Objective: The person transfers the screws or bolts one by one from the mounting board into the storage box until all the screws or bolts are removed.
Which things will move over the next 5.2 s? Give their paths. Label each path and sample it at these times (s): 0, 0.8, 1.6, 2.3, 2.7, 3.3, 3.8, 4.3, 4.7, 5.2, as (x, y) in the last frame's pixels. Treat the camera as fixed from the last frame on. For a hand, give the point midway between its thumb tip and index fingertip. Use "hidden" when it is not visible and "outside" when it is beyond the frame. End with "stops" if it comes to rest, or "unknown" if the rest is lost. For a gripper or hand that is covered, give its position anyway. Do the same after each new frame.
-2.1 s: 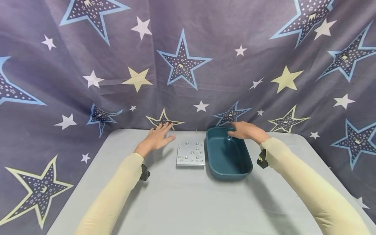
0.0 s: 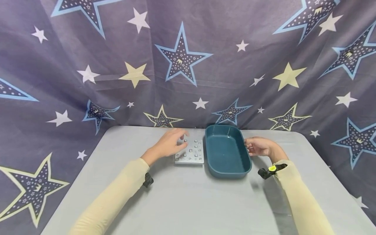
left hand: (184, 139) (195, 153) (195, 157) (200, 157) stops

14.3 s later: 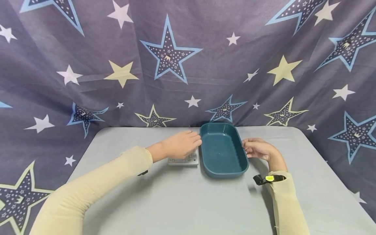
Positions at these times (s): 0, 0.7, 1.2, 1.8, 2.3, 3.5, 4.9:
small silver screw: hidden hidden hidden (224, 129) (228, 129) (229, 137) (228, 145)
left hand: (193, 145) (203, 130) (209, 124) (221, 124) (223, 125) (222, 135) (222, 142)

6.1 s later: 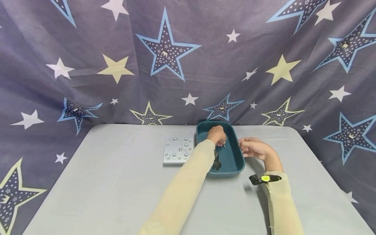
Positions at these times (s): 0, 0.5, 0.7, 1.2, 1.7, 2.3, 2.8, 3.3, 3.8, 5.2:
left hand: (219, 141) (218, 141) (218, 142) (219, 142) (220, 142) (212, 126) (203, 124) (194, 131) (187, 141) (185, 148)

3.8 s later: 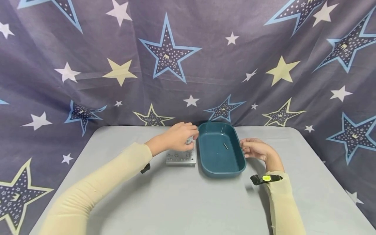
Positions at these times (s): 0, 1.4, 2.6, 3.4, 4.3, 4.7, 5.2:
left hand: (189, 141) (187, 148) stops

